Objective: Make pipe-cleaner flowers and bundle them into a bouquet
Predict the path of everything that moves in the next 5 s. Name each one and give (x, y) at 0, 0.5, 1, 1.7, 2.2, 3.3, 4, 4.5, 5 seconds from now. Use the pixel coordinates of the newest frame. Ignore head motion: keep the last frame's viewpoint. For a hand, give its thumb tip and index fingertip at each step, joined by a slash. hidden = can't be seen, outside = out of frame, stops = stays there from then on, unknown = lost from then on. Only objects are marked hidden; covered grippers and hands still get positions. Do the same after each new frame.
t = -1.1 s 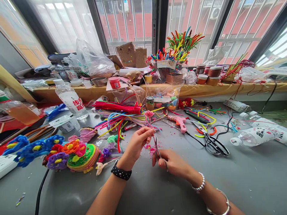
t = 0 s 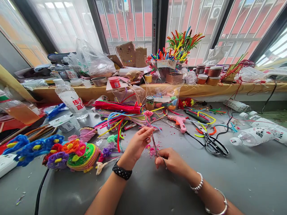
small silver scissors: (156, 150) (157, 151) (167, 140) (159, 148) (158, 154) (160, 151) (158, 156) stops
right hand: (155, 159)/(158, 170) (152, 159)/(162, 167) (159, 147)/(161, 157) (160, 152)/(154, 171) (164, 163)/(153, 177) (162, 158)/(157, 172) (165, 170)/(158, 181) (158, 166)/(161, 177) (165, 163)/(158, 175)

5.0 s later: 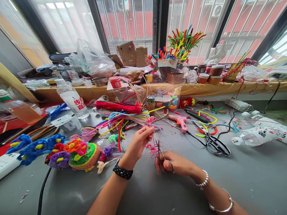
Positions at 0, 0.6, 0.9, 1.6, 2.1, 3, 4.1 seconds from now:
small silver scissors: (160, 154) (159, 153) (161, 150) (171, 142) (165, 141) (164, 144) (163, 143)
pink pipe-cleaner flower with stem: (150, 123) (151, 123) (147, 121) (148, 121) (153, 124) (161, 129) (158, 127)
left hand: (153, 129)/(152, 135) (154, 130)/(152, 134) (151, 127)/(150, 130) (152, 128)/(152, 127) (157, 132)/(154, 131) (163, 138)/(154, 134) (162, 135)/(152, 135)
right hand: (166, 163)/(159, 175) (159, 167)/(161, 179) (161, 157)/(162, 173) (162, 149)/(166, 150) (161, 148)/(163, 156) (159, 151)/(163, 158) (159, 146)/(165, 160)

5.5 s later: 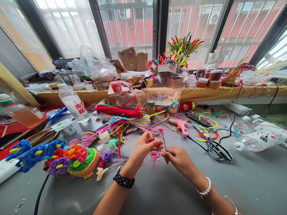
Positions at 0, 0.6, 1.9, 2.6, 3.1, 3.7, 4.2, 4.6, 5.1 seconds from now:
right hand: (161, 152)/(168, 165) (161, 156)/(164, 165) (162, 157)/(165, 166) (159, 155)/(166, 167) (159, 157)/(163, 167) (161, 152)/(168, 166) (161, 152)/(168, 166) (161, 152)/(167, 166) (159, 157)/(164, 166)

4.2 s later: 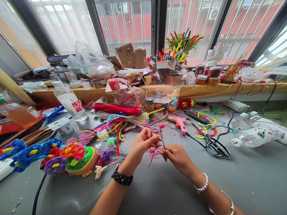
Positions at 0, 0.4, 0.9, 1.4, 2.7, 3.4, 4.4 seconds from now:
left hand: (160, 137)/(150, 137) (158, 135)/(149, 136) (158, 135)/(151, 136) (160, 137)/(152, 138) (162, 138)/(152, 137) (158, 135)/(151, 135) (159, 137)/(159, 142)
right hand: (159, 149)/(167, 163) (160, 149)/(165, 163) (157, 155)/(163, 163) (158, 150)/(163, 163) (159, 148)/(164, 158) (161, 146)/(166, 152) (159, 157)/(162, 160)

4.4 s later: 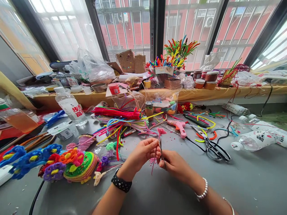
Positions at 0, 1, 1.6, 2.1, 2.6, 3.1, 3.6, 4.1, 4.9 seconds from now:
small silver scissors: (161, 151) (164, 148) (163, 150) (163, 149) (163, 150) (162, 149) (168, 145) (172, 147) (168, 147)
pink pipe-cleaner flower with stem: (161, 134) (165, 133) (165, 132) (164, 131) (162, 131) (161, 131) (158, 135) (155, 132) (148, 126)
left hand: (159, 142)/(158, 146) (162, 147)/(159, 150) (162, 148)/(160, 151) (162, 147)/(160, 151) (162, 148)/(160, 150) (162, 148)/(160, 149) (160, 143)/(159, 143) (162, 146)/(162, 147) (156, 138)/(155, 140)
right hand: (159, 162)/(161, 165) (160, 154)/(162, 162) (160, 159)/(160, 164) (160, 155)/(160, 163) (160, 157)/(161, 169) (160, 155)/(164, 170) (162, 148)/(166, 158) (168, 150)/(171, 155) (174, 147)/(174, 151)

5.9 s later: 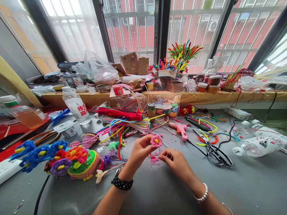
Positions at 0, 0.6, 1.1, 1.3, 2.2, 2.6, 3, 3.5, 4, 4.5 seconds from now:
pink pipe-cleaner flower with stem: (157, 143) (157, 144) (158, 143) (159, 143) (156, 146) (184, 131) (184, 128) (183, 128) (185, 126) (182, 129)
left hand: (160, 145)/(159, 141) (161, 146)/(160, 144) (160, 145)/(159, 146) (134, 136)/(132, 137) (150, 132)/(151, 132) (155, 127)/(155, 128) (158, 130)/(156, 126) (159, 130)/(156, 126) (154, 133)/(154, 133) (103, 170)/(107, 162)
right hand: (159, 155)/(160, 161) (162, 154)/(162, 157) (160, 155)/(161, 160) (161, 155)/(161, 160) (160, 156)/(160, 160) (179, 139)/(177, 142) (182, 136)/(189, 134) (183, 138)/(188, 139) (188, 135)/(185, 136) (182, 138)/(180, 140)

